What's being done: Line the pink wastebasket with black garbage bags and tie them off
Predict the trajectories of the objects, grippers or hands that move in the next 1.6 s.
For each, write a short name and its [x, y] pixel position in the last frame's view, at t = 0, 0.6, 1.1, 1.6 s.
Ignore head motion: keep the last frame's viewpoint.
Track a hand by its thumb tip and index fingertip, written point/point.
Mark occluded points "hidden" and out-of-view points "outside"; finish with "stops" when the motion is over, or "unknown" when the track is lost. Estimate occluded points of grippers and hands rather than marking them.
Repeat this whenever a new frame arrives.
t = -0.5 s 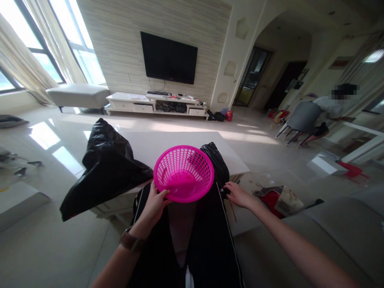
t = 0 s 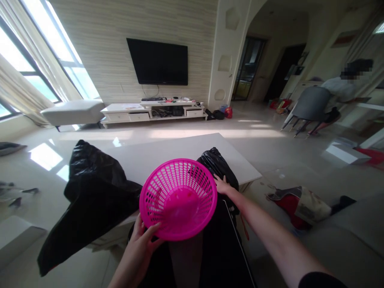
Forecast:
pink plastic wastebasket: [178, 199] [180, 201] [195, 197] [194, 203]
left hand: [163, 223]/[152, 206] [164, 214]/[153, 202] [156, 221]/[154, 209] [83, 244]/[82, 246]

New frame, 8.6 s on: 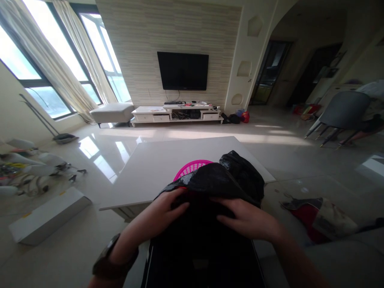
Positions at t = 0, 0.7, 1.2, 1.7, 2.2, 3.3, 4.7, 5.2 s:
pink plastic wastebasket: [195, 173] [195, 173] [195, 173] [198, 187] [200, 188] [198, 180] stops
black garbage bag: [204, 196] [202, 198] [202, 198] [199, 192] [200, 192] [198, 183] stops
left hand: [190, 204]/[194, 194] [171, 183]/[173, 182] [181, 168]/[179, 174] [181, 175]/[185, 172] [175, 175]/[177, 176] [181, 208]/[173, 203] [180, 209]/[177, 202] [181, 211]/[178, 204]
right hand: [220, 223]/[208, 205] [246, 180]/[245, 182] [237, 168]/[240, 170] unknown

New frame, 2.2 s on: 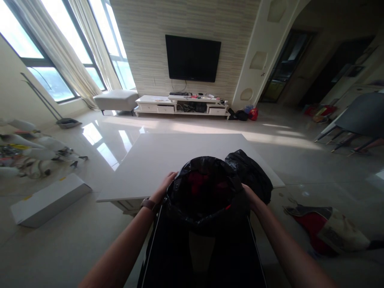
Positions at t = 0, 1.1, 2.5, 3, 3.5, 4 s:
black garbage bag: [205, 195] [204, 186] stops
left hand: [178, 174]/[180, 175] [184, 214]/[175, 207] [182, 214]/[179, 204] [183, 215]/[180, 207] stops
right hand: [234, 183]/[234, 184] [231, 209]/[233, 205] [232, 215]/[237, 199] stops

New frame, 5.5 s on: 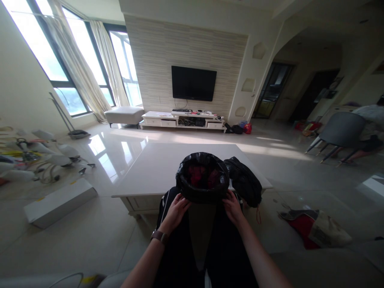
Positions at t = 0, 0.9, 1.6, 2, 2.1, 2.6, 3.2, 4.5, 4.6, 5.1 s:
pink plastic wastebasket: [203, 177] [203, 176] [203, 177] [202, 176] [203, 177] [207, 172] [214, 182] [204, 192] [207, 182] [218, 195]
black garbage bag: [203, 178] [203, 178] [203, 179] [202, 177] [203, 178] [208, 174] [213, 184] [204, 206] [204, 207] [208, 220]
left hand: [185, 199]/[183, 194] [186, 199]/[184, 195] [188, 199]/[188, 193] [188, 197]/[189, 194] [188, 198]/[189, 195] [186, 199]/[183, 190] [176, 192]/[178, 192] unknown
right hand: [222, 200]/[226, 189] [222, 200]/[226, 191] [224, 199]/[228, 190] [204, 198]/[201, 187] [203, 196]/[199, 192] [220, 196]/[213, 196] [242, 215]/[230, 214] [225, 257]/[216, 252] [250, 254]/[245, 252] [251, 209]/[248, 215]

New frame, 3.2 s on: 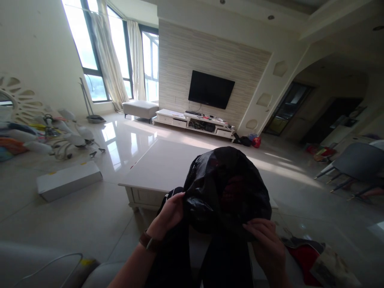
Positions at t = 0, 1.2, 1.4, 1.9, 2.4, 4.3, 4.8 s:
pink plastic wastebasket: [227, 190] [214, 198] [217, 188] [229, 205] [228, 206] [218, 210] [219, 215]
black garbage bag: [226, 192] [213, 213] [211, 214] [215, 228] [211, 226] [218, 218] [219, 226]
right hand: [252, 230]/[242, 226] [231, 271]/[222, 263] [260, 274]/[257, 270] [265, 227]/[259, 231] [274, 237]/[258, 235] [212, 205]/[212, 196] [271, 200]/[259, 189]

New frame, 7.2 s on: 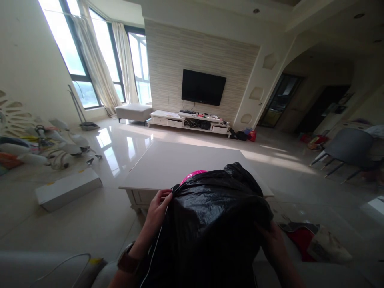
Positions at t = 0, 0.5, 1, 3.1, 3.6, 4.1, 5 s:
pink plastic wastebasket: [204, 196] [216, 207] [215, 200] [220, 194] [224, 199] [222, 198] [217, 202]
black garbage bag: [216, 216] [217, 213] [200, 214] [217, 200] [224, 206] [222, 204] [217, 207]
left hand: [173, 192]/[172, 193] [186, 217]/[183, 205] [166, 220]/[165, 212] [187, 205]/[188, 201] [191, 206]/[193, 200] [189, 206]/[192, 200] [173, 190]/[176, 184]
right hand: [254, 219]/[252, 212] [249, 216]/[250, 203] [257, 216]/[253, 212] [198, 192]/[195, 185] unknown

